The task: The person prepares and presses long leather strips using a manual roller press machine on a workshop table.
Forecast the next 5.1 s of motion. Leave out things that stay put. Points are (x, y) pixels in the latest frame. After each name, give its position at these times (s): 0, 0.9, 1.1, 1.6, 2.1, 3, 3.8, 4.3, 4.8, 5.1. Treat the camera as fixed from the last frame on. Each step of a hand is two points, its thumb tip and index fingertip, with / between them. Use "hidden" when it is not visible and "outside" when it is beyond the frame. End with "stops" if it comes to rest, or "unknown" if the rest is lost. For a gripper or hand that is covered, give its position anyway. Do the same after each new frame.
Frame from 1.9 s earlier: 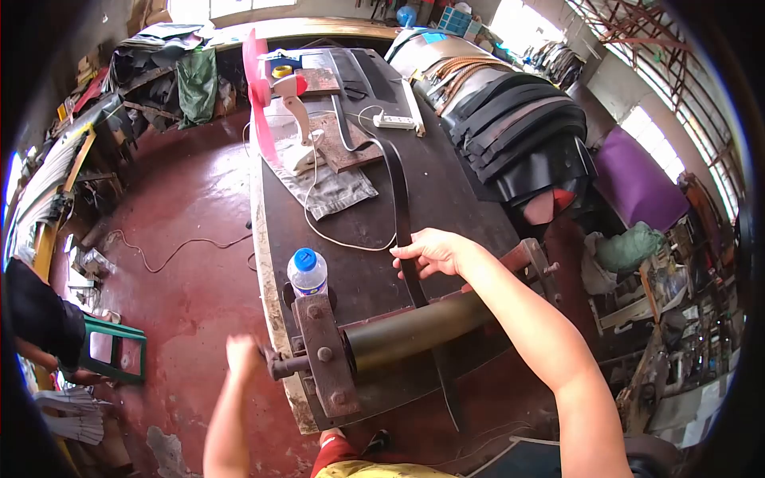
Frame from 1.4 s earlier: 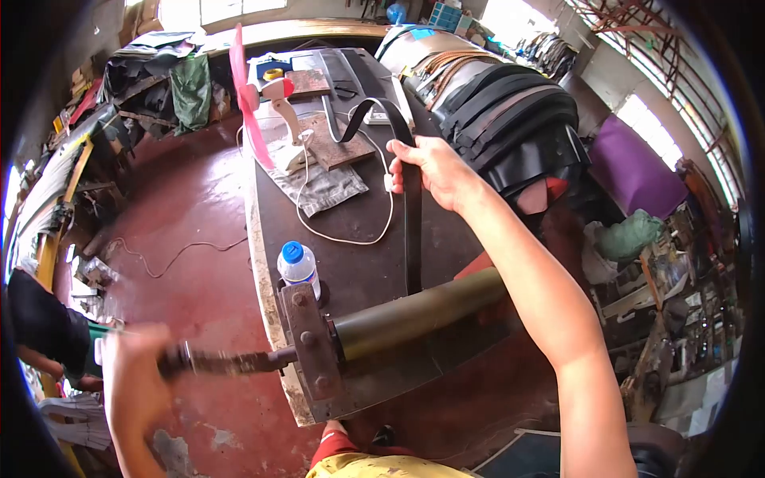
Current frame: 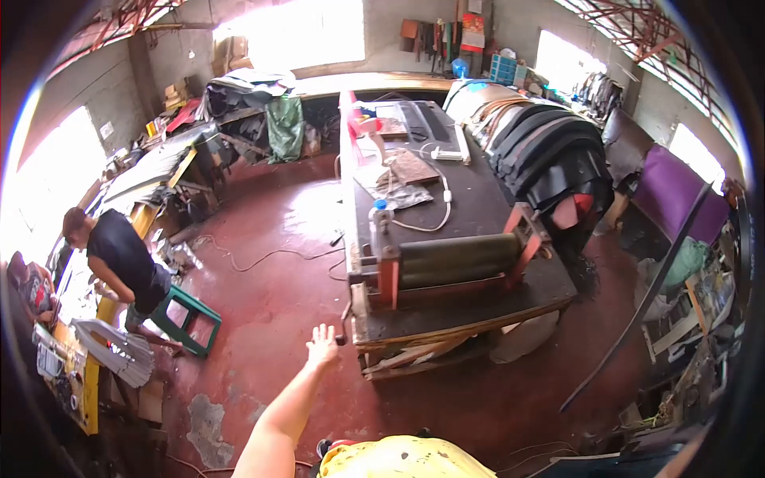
long black leather strip: (651, 293) (260, 404) (288, 404) (394, 390) (433, 365) (404, 330) (495, 357) (499, 356) (506, 352) (528, 361)
left hand: (339, 358)/(329, 327) (218, 412)/(220, 386) (227, 408)/(232, 382) (311, 395)/(315, 374) (357, 373)/(352, 355) (360, 335)/(370, 312) (384, 232)/(385, 222) (388, 224)/(381, 217) (386, 231)/(382, 225) (379, 234)/(383, 222)

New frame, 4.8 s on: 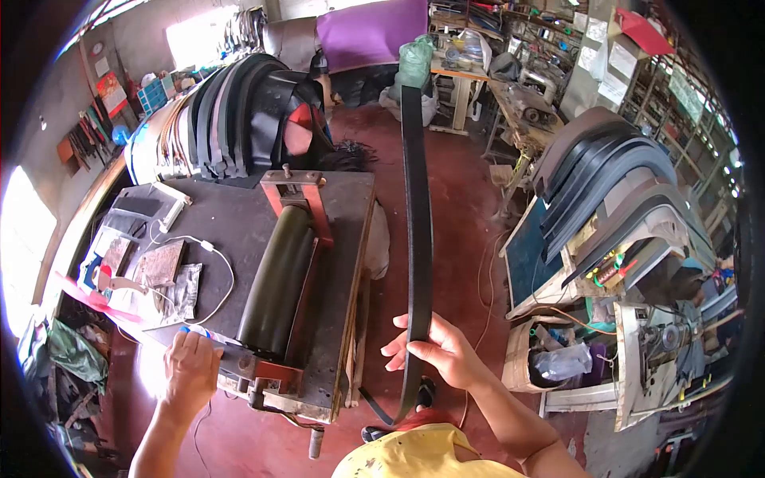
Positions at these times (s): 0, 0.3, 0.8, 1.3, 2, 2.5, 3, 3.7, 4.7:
long black leather strip: (420, 293) (445, 275) (511, 226) (516, 159) (478, 138) (262, 342) hidden hidden hidden
left hand: (218, 354)/(209, 357) (218, 364)/(206, 354) (220, 357)/(206, 360) (269, 193)/(268, 184) (340, 185)/(318, 179) (329, 422)/(264, 377) unknown
right hand: (412, 344)/(396, 320) (459, 293)/(434, 298) (530, 239)/(507, 245) (523, 164)/(509, 169) (490, 181)/(480, 193) (369, 393)/(333, 387) outside outside (113, 438)/(109, 436)

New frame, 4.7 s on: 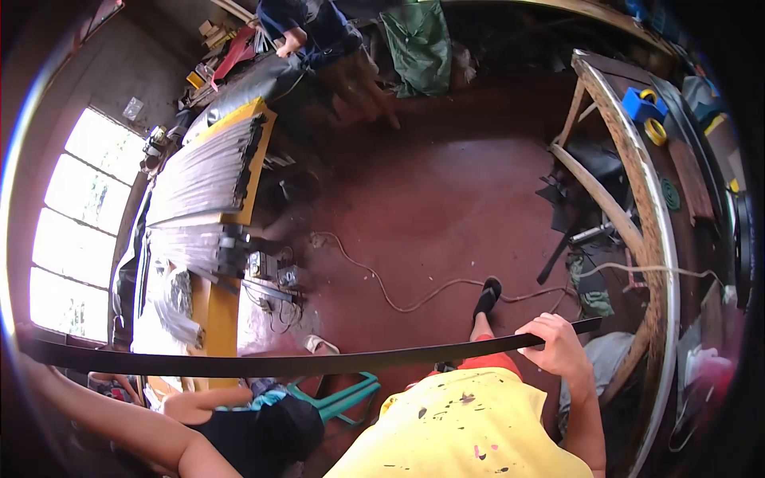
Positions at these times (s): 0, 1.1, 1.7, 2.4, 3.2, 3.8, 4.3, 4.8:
long black leather strip: (311, 363) (438, 66) outside outside outside (557, 16) (541, 5) (543, 2)
left hand: (65, 379)/(67, 386) (265, 56)/(266, 60) (380, 5)/(378, 7) outside outside outside (530, 6)/(522, 1) (534, 2)/outside
right hand: (524, 351)/(522, 338) (492, 56)/(487, 54) (575, 17)/(568, 9) (601, 4)/outside (596, 1)/(598, 1) (589, 12)/(586, 6) (553, 10)/(550, 5) (539, 5)/(537, 1)

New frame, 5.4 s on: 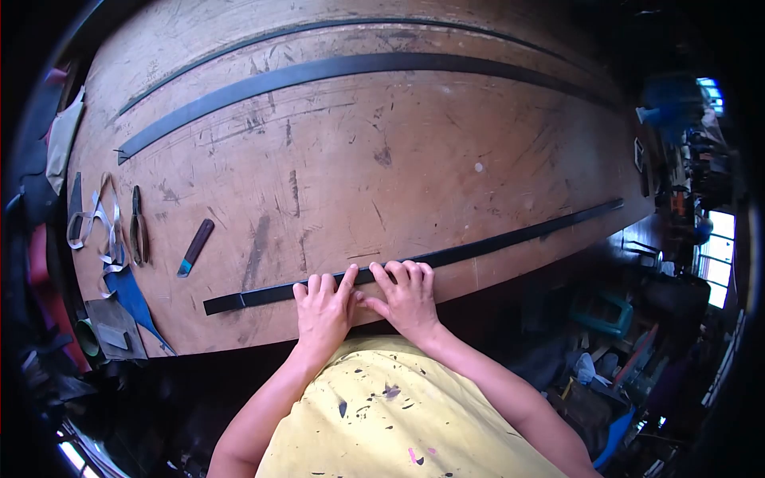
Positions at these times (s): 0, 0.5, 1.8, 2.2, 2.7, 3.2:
long black leather strip: (416, 262) (422, 264) (544, 287) (483, 273) (490, 284) (442, 295)
left hand: (353, 294)/(354, 266) (352, 294)/(352, 269) (505, 331)/(505, 305) (443, 301)/(436, 300) (359, 331)/(355, 330) (255, 366)/(254, 358)
right hand: (365, 301)/(376, 266) (376, 305)/(388, 269) (539, 300)/(528, 277) (493, 268)/(484, 267) (521, 272)/(516, 272) (525, 258)/(519, 261)

